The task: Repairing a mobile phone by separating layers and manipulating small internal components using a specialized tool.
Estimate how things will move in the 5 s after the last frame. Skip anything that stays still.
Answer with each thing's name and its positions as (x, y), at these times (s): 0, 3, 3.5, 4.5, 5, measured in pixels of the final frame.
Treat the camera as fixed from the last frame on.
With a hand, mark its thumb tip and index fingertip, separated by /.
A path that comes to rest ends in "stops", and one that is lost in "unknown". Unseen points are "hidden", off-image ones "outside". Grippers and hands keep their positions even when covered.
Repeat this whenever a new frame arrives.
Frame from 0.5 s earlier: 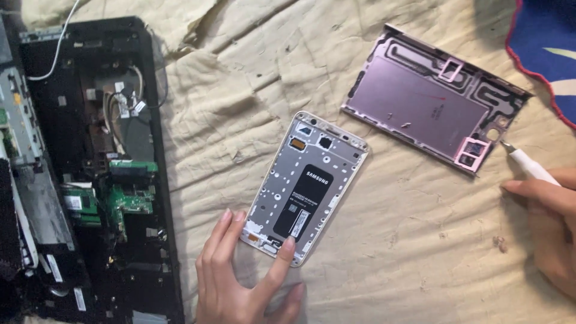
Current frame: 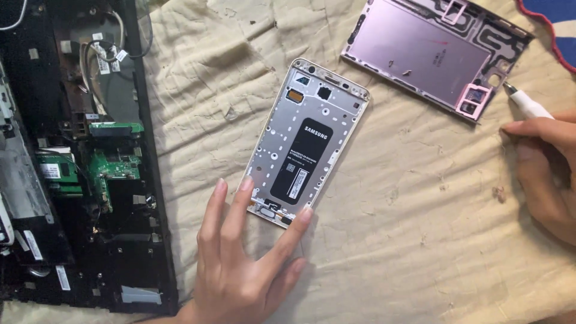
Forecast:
white precision screwdriver: (529, 105) (503, 55) (516, 51) (361, 274) (352, 272)
left hand: (304, 255)/(306, 215) (296, 275)/(282, 296) (311, 268)/(300, 279) (324, 270)/(312, 264) (310, 260)/(299, 263)
right hand: (527, 150)/(520, 124) (471, 63)/(489, 38) (548, 43)/(535, 19) (354, 292)/(352, 287) (375, 290)/(365, 278)

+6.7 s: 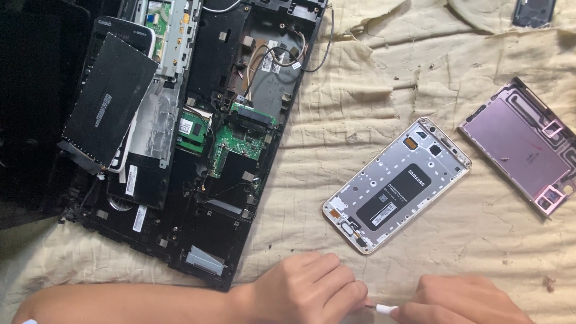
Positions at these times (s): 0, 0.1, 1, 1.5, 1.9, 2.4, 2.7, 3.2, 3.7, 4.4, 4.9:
white precision screwdriver: (385, 310) (381, 305) (376, 298) (378, 303) (373, 271) (365, 217) (367, 220) (359, 222) hidden hidden hidden
left hand: (369, 289)/(350, 291) (366, 291)/(353, 291) (367, 292)/(354, 292) (363, 291)/(355, 295) (372, 293)/(370, 281) (374, 288)/(380, 271) (365, 294)/(373, 264) (360, 290)/(361, 267) (358, 289)/(360, 268) (357, 287)/(356, 271) (360, 298)/(367, 267)
right hand: (397, 319)/(396, 317) outside/(394, 311) (397, 318)/(390, 304) (383, 308)/(374, 303) outside/(375, 305) (360, 227)/(352, 211) (361, 240)/(358, 219) (365, 240)/(354, 219) (364, 240)/(353, 219) (366, 238)/(353, 216) (363, 246)/(352, 221)

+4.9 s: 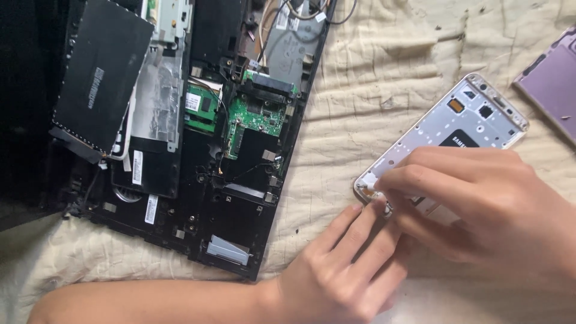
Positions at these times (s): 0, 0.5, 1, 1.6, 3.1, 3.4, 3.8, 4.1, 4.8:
left hand: (397, 270)/(405, 236) (393, 266)/(401, 249) (391, 258)/(407, 239) (386, 251)/(407, 232) (380, 250)/(402, 228) (385, 254)/(404, 236) (388, 264)/(418, 237) stops
right hand: (398, 213)/(386, 187) (391, 204)/(398, 196) (387, 205)/(399, 189) (367, 201)/(372, 166) (377, 192)/(368, 175) (403, 211)/(366, 175) (398, 197)/(380, 172) (396, 215)/(373, 178) (370, 210)/(380, 184)

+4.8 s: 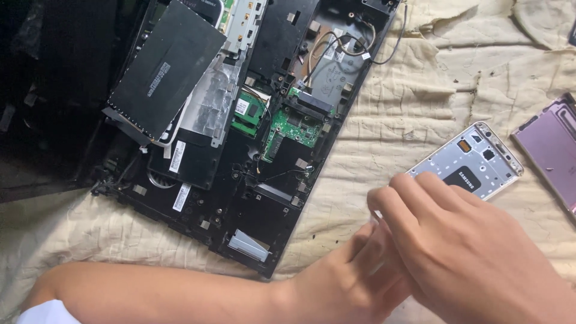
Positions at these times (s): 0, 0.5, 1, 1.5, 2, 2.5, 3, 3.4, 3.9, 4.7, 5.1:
white precision screwdriver: hidden hidden hidden hidden hidden (384, 200) (405, 200) (423, 200) (451, 201) (398, 203) (397, 208)
left hand: (391, 275)/(420, 257) (392, 280)/(422, 256) (391, 279)/(423, 260) (385, 276)/(419, 256) (383, 278)/(413, 257) (390, 274)/(396, 263) (384, 276)/(416, 260) (391, 281)/(422, 259) (400, 276)/(413, 263) (393, 273)/(407, 261) (393, 276)/(406, 265)
right hand: (381, 227)/(392, 206) (386, 226)/(398, 213) (403, 243)/(392, 214) (375, 203)/(392, 200) (402, 241)/(401, 228) (384, 218)/(392, 196) (397, 242)/(398, 226) (381, 223)/(392, 217) (439, 198)/(439, 200) (394, 217)/(410, 217) (393, 215)/(407, 214)

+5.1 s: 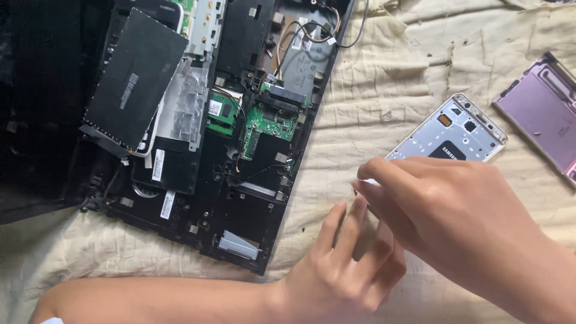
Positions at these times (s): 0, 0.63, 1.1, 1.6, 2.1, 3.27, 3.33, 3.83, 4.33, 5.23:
white precision screwdriver: (372, 183) hidden hidden (371, 178) (451, 138) hidden hidden hidden (542, 143) (573, 141)
left hand: (382, 252)/(392, 239) (388, 261)/(392, 244) (386, 263)/(394, 236) (387, 258)/(395, 238) (390, 262)/(397, 238) (386, 237)/(399, 237) (387, 237)/(397, 236) (388, 242)/(398, 237) (393, 249)/(401, 240) (389, 265)/(405, 233)
right hand: (369, 190)/(382, 188) (379, 204)/(368, 182) (376, 201)/(368, 173) (374, 195)/(374, 176) (444, 147)/(443, 127) unknown

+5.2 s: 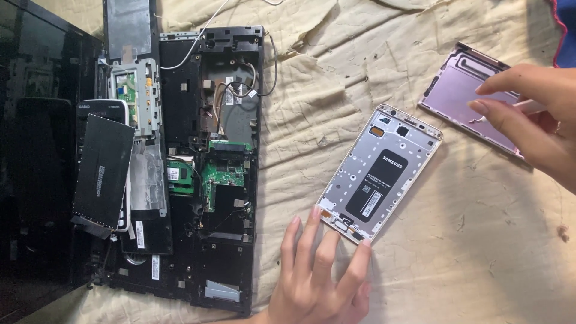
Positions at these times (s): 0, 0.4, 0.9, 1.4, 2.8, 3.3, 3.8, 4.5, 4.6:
white precision screwdriver: (522, 108) (533, 101) (528, 100) (520, 105) (533, 102) (527, 111) hidden hidden hidden
left hand: (362, 273)/(367, 238) (362, 274)/(367, 238) (359, 272)/(365, 239) (358, 272)/(364, 239) (360, 268)/(366, 239) (361, 269)/(365, 237) (366, 291)/(356, 270) (360, 281)/(354, 273) (358, 278)/(353, 273)
right hand: (481, 106)/(481, 100) (493, 97)/(495, 87) (489, 95)/(491, 87) (481, 100)/(484, 94) (523, 84)/(521, 74) (508, 90)/(506, 93) (391, 274)/(383, 269) (390, 281)/(371, 274) (386, 279)/(369, 272)

